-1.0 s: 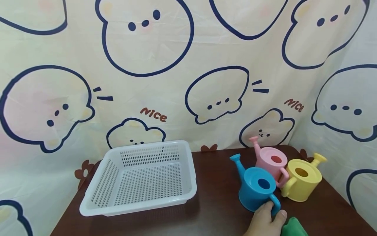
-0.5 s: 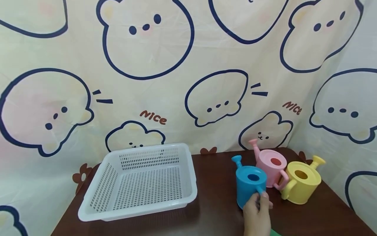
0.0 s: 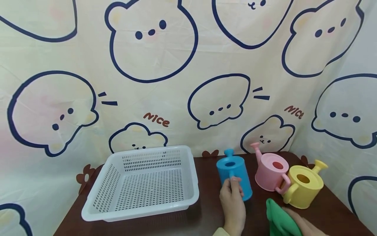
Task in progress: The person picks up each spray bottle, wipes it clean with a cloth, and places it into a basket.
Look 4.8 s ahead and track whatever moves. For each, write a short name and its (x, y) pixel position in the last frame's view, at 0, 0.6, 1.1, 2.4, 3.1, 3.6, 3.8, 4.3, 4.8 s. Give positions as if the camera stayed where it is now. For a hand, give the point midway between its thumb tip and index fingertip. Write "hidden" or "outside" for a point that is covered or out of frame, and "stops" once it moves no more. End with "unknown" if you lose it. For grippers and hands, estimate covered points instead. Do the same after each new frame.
blue watering can: (233, 173) (209, 159) (205, 162) (207, 163) (205, 163) (199, 159) (194, 156) (189, 153) (199, 156)
green cloth: (280, 220) (263, 171) (241, 153) (241, 157) (242, 158) (236, 162) (234, 163) (233, 164) (238, 163)
left hand: (234, 178) (192, 167) (184, 166) (185, 168) (180, 168) (174, 167) (169, 167) (166, 168) (175, 169)
right hand: (275, 220) (258, 169) (234, 153) (228, 153) (226, 158) (220, 162) (218, 163) (217, 163) (222, 159)

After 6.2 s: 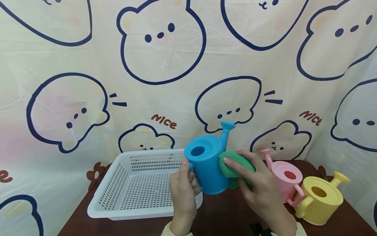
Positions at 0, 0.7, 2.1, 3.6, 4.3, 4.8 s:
blue watering can: (207, 164) (195, 157) (204, 162) (194, 155) (193, 150) (200, 152)
green cloth: (233, 166) (228, 170) (227, 168) (219, 176) (215, 180) (221, 175)
left hand: (185, 172) (172, 173) (189, 171) (184, 170) (190, 171) (198, 173)
right hand: (225, 166) (219, 171) (220, 168) (212, 180) (206, 181) (213, 174)

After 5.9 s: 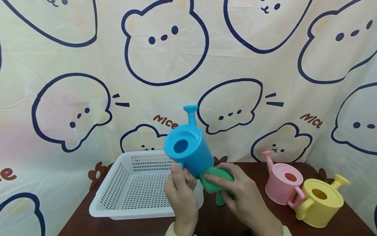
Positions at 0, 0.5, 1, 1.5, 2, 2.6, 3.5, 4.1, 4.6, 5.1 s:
blue watering can: (188, 150) (187, 151) (189, 154) (198, 157) (204, 161) (211, 165) (207, 163) (215, 168) (219, 171) (216, 169)
green cloth: (216, 182) (219, 179) (228, 176) (238, 175) (240, 174) (243, 173) (239, 174) (250, 165) (258, 160) (253, 162)
left hand: (181, 173) (169, 172) (165, 173) (169, 173) (176, 174) (184, 175) (177, 171) (187, 174) (190, 175) (186, 174)
right hand: (207, 182) (211, 181) (220, 173) (231, 166) (231, 167) (235, 164) (233, 166) (244, 157) (258, 152) (250, 155)

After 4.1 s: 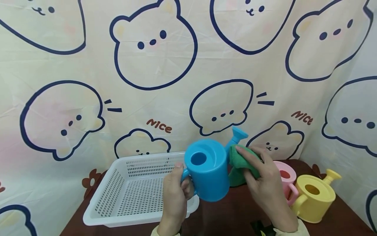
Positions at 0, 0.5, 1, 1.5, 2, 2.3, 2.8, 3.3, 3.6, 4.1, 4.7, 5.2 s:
blue watering can: (207, 169) (211, 172) (208, 170) (199, 167) (191, 165) (191, 166) (196, 170) (202, 174) (204, 177) (202, 175) (198, 173) (203, 182)
green cloth: (242, 165) (249, 159) (244, 161) (233, 177) (231, 183) (231, 181) (236, 176) (244, 170) (245, 170) (243, 171) (236, 181) (240, 189)
left hand: (179, 176) (182, 177) (178, 177) (167, 173) (159, 173) (157, 173) (161, 173) (166, 175) (167, 175) (166, 173) (163, 173) (167, 173)
right hand: (236, 156) (249, 151) (241, 155) (225, 168) (224, 172) (225, 170) (231, 166) (238, 160) (241, 159) (237, 161) (230, 167) (229, 174)

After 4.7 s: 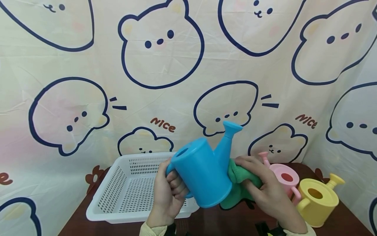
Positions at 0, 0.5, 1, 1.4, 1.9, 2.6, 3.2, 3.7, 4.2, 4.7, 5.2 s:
blue watering can: (201, 172) (206, 182) (208, 189) (210, 194) (209, 189) (214, 173) (207, 168) (208, 168) (210, 169) (198, 168) (192, 172)
green cloth: (240, 182) (243, 190) (247, 189) (242, 173) (250, 176) (255, 170) (254, 164) (247, 161) (244, 160) (255, 162) (255, 165)
left hand: (167, 171) (171, 171) (174, 170) (177, 172) (175, 170) (179, 190) (183, 190) (196, 188) (201, 191) (166, 181) (159, 177)
right hand: (234, 167) (233, 175) (235, 177) (240, 171) (249, 162) (251, 152) (253, 152) (242, 155) (237, 157) (254, 155) (249, 162)

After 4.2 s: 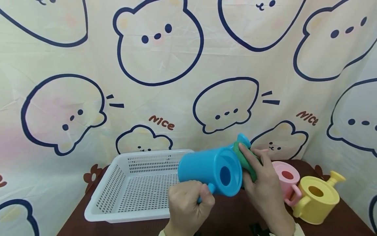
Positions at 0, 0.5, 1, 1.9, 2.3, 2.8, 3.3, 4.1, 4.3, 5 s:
blue watering can: (211, 170) (198, 169) (191, 173) (193, 175) (195, 177) (192, 177) (190, 175) (207, 196) (210, 195) (200, 189)
green cloth: (245, 159) (256, 162) (257, 165) (256, 165) (257, 165) (257, 166) (248, 175) (243, 180) (246, 179) (234, 174)
left hand: (201, 193) (165, 182) (158, 179) (161, 181) (162, 181) (157, 182) (155, 179) (173, 178) (176, 178) (168, 172)
right hand: (238, 156) (255, 155) (250, 163) (249, 165) (251, 164) (251, 163) (247, 166) (234, 186) (237, 182) (230, 178)

